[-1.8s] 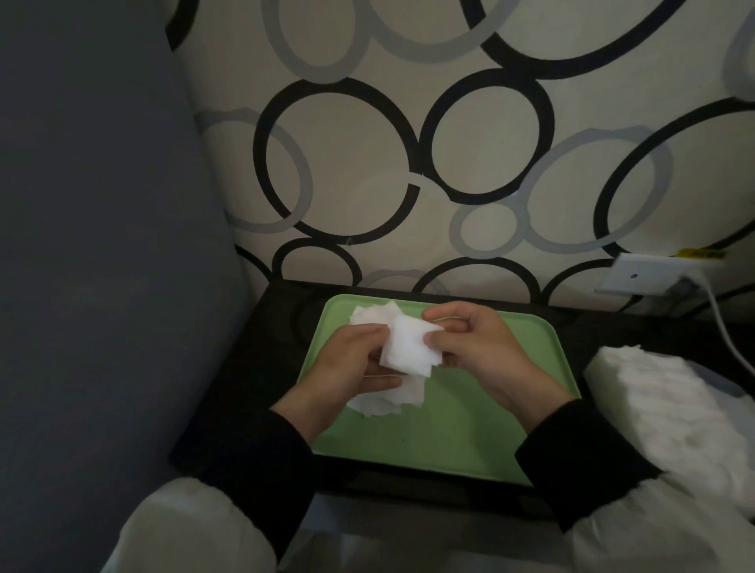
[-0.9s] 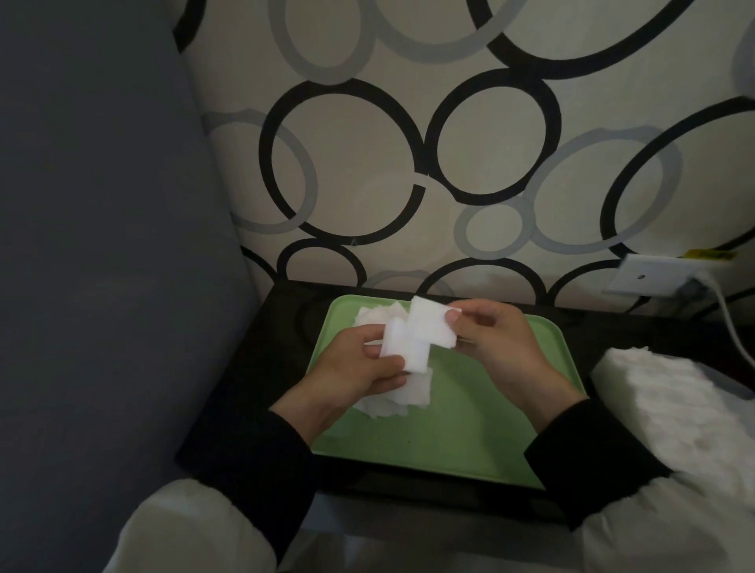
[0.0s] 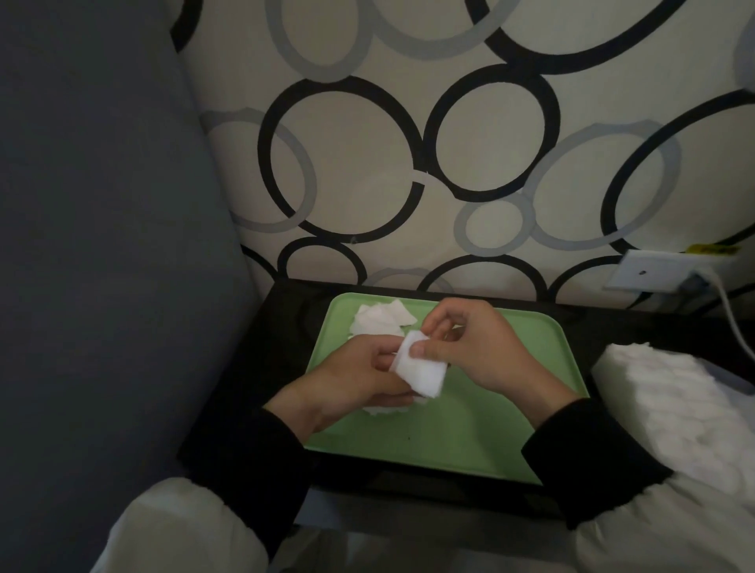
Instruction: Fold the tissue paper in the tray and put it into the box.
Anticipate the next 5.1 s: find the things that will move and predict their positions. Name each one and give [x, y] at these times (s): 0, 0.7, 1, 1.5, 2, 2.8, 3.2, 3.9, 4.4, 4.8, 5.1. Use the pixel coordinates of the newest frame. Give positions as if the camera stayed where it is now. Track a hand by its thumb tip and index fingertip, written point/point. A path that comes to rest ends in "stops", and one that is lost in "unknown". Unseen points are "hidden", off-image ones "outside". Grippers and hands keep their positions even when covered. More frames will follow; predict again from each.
stack of white tissue squares: [419, 365] [319, 334] [332, 338] [343, 337] [371, 340] [330, 332] [328, 334] [384, 351] [423, 358] [557, 383] outside
left hand: [418, 387]/[431, 354] [320, 328]/[321, 322] [334, 330]/[334, 323] [344, 331]/[346, 324] [354, 315]/[371, 323] [330, 327]/[334, 324] [329, 329]/[332, 324] [374, 335]/[386, 331] [421, 357]/[423, 333] [525, 391]/[516, 368] [699, 463]/[689, 444]
right hand: [407, 353]/[423, 337] [386, 370]/[390, 348] [380, 371]/[386, 345] [388, 335]/[382, 328] [372, 343]/[384, 339] [381, 360]/[394, 342] [419, 339]/[414, 339] [398, 343]/[393, 327] [430, 338]/[435, 314] [563, 378]/[558, 364] outside

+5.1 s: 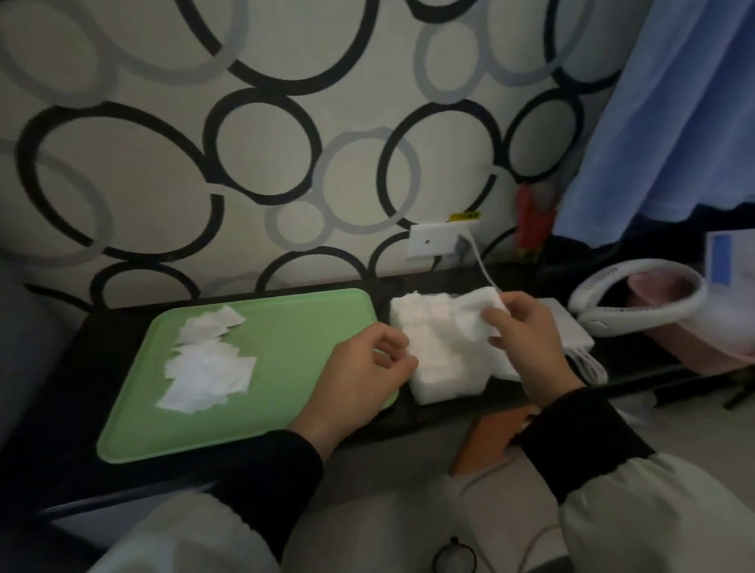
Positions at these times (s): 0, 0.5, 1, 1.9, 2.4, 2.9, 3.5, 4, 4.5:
stack of white tissue squares: [478, 314] [504, 316] [491, 305] [488, 351] [477, 365] [477, 365] [476, 370] [461, 376] hidden
left hand: [415, 360]/[408, 349] [466, 373]/[463, 298] [474, 368]/[466, 313] [469, 358]/[465, 312] [472, 355]/[463, 309] [470, 330]/[467, 306] [443, 384]/[437, 376] [434, 374]/[435, 369] [449, 375]/[440, 370]
right hand: [485, 311]/[481, 308] [515, 311]/[509, 306] [504, 300]/[493, 294] [493, 348]/[490, 337] [486, 363]/[470, 352] [487, 364]/[474, 357] [466, 388]/[471, 373] [468, 371]/[459, 363] [450, 381]/[447, 380]

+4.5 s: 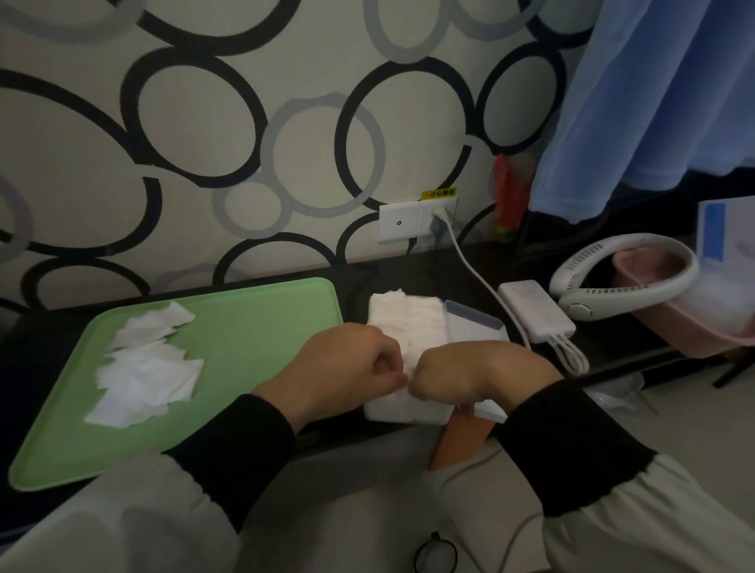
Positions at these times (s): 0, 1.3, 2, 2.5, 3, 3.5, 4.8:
stack of white tissue squares: hidden hidden [150, 387] [135, 389] [107, 409] [132, 369] [153, 384]
left hand: [408, 374]/[400, 368] [174, 386]/[173, 381] [138, 410]/[119, 373] [123, 399]/[124, 362] [103, 421]/[104, 370] [105, 370]/[102, 342] [135, 377]/[129, 364]
right hand: [409, 381]/[411, 378] [255, 370]/[247, 376] [191, 373]/[188, 370] [207, 351]/[204, 331] [172, 386]/[174, 375] [162, 361]/[172, 360] [177, 363]/[177, 366]

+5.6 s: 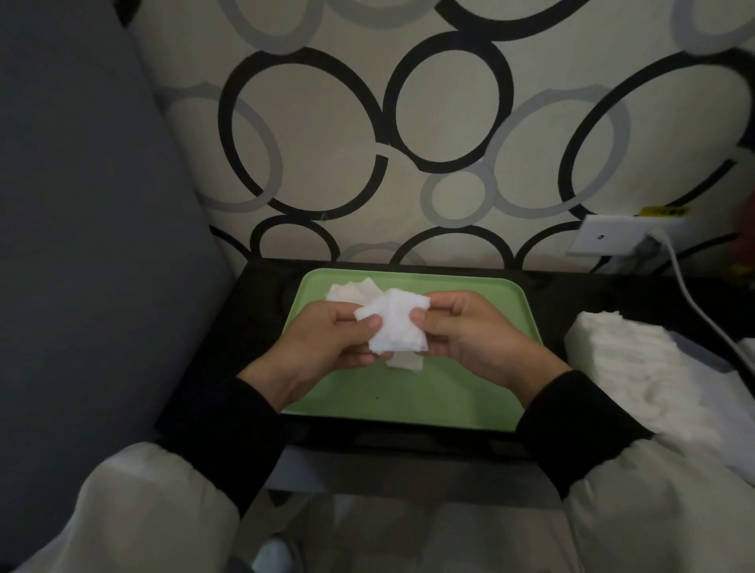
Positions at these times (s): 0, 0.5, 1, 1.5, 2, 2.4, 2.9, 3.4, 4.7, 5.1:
stack of white tissue squares: [396, 321] [398, 327] [410, 297] [443, 308] [673, 326] [716, 372] [702, 398] [633, 433] hidden hidden
left hand: [380, 320]/[388, 324] [389, 317]/[393, 318] [398, 296]/[399, 295] [439, 308]/[421, 288] [616, 360]/[597, 338] [644, 429]/[633, 319] [622, 434]/[645, 331] [616, 420]/[638, 329] [532, 365]/[525, 323] [342, 348]/[350, 337]
right hand: [411, 320]/[400, 316] [417, 324]/[412, 323] [404, 308]/[405, 295] [456, 283]/[443, 291] [676, 331]/[673, 321] [721, 376]/[723, 363] [712, 408]/[719, 391] [650, 423]/[617, 394] [571, 361]/[563, 372] [436, 347]/[427, 340]

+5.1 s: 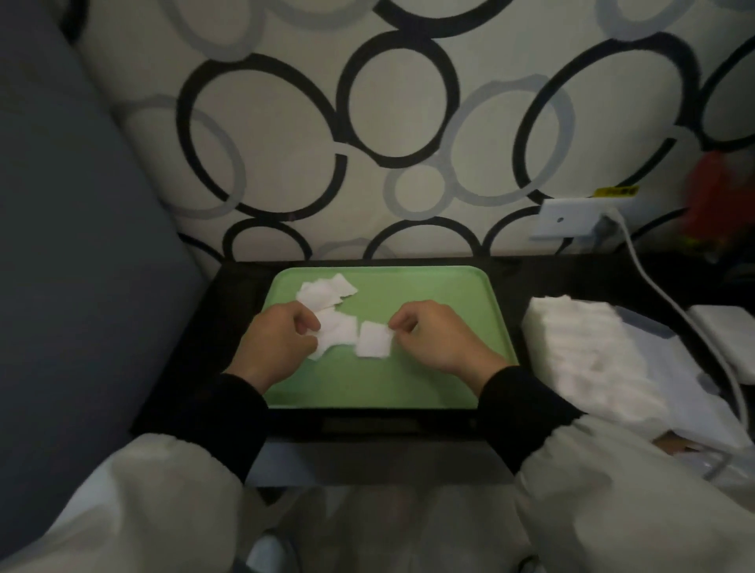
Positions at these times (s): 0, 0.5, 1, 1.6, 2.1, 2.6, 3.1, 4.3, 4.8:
stack of white tissue squares: [374, 340] [370, 342] [372, 331] [347, 323] [355, 310] [369, 320] [350, 321] [393, 306] [394, 309]
white tissue square: hidden [319, 348] [314, 363] [332, 326] hidden hidden hidden hidden hidden
white tissue square: hidden hidden hidden hidden hidden hidden hidden [345, 347] [354, 327]
left hand: [311, 343]/[316, 331] [325, 347]/[302, 306] [316, 365]/[306, 330] [340, 320]/[348, 307] [330, 314]/[348, 299] [332, 304]/[342, 299] [349, 315]/[340, 311] [356, 356]/[349, 346] [359, 317]/[344, 312]
right hand: [399, 334]/[391, 329] [366, 349]/[372, 323] [374, 333]/[370, 325] [345, 322]/[349, 318] [364, 302]/[363, 290] [369, 310]/[376, 305] [357, 313]/[356, 311] [390, 303]/[404, 287] [386, 306]/[385, 301]

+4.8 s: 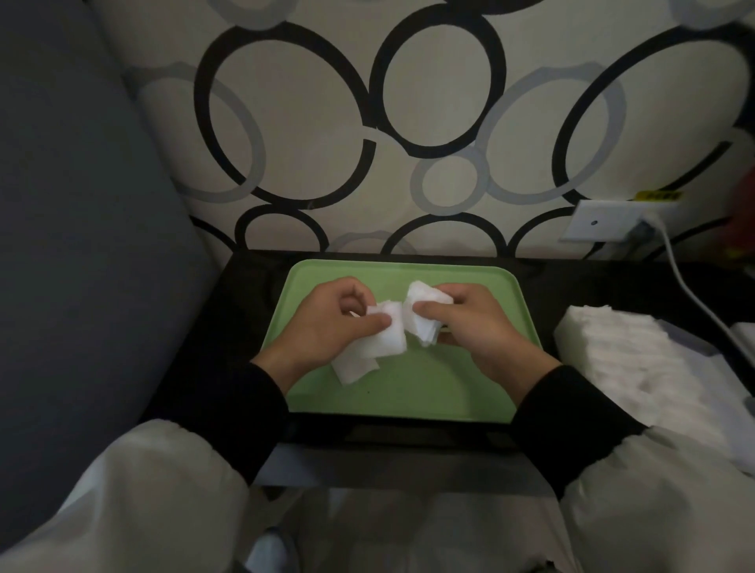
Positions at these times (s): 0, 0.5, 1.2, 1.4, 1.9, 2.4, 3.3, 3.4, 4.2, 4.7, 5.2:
stack of white tissue squares: [426, 312] [402, 337] [400, 332] [427, 309] [412, 312] [420, 312] [405, 326] [395, 331] [409, 316] [446, 299] [450, 302]
white tissue square: hidden hidden hidden hidden hidden [364, 351] [342, 308] [368, 319] hidden hidden hidden
white tissue square: hidden hidden hidden hidden hidden hidden hidden hidden hidden [388, 308] [388, 292]
left hand: [387, 319]/[372, 312] [398, 333]/[393, 320] [386, 291]/[367, 309] [348, 338]/[326, 331] [348, 359]/[337, 329] [378, 366]/[356, 345] [343, 325]/[337, 279] [368, 332]/[364, 289] [387, 289]/[378, 284] [395, 310]/[374, 290] [388, 296]/[387, 270]
right hand: [416, 308]/[415, 302] [400, 325]/[402, 321] [398, 336]/[398, 320] [421, 307]/[427, 296] [406, 311]/[413, 300] [415, 309]/[421, 299] [410, 328]/[409, 314] [402, 335]/[401, 323] [407, 318]/[410, 304] [445, 296]/[448, 286] [456, 300]/[451, 284]

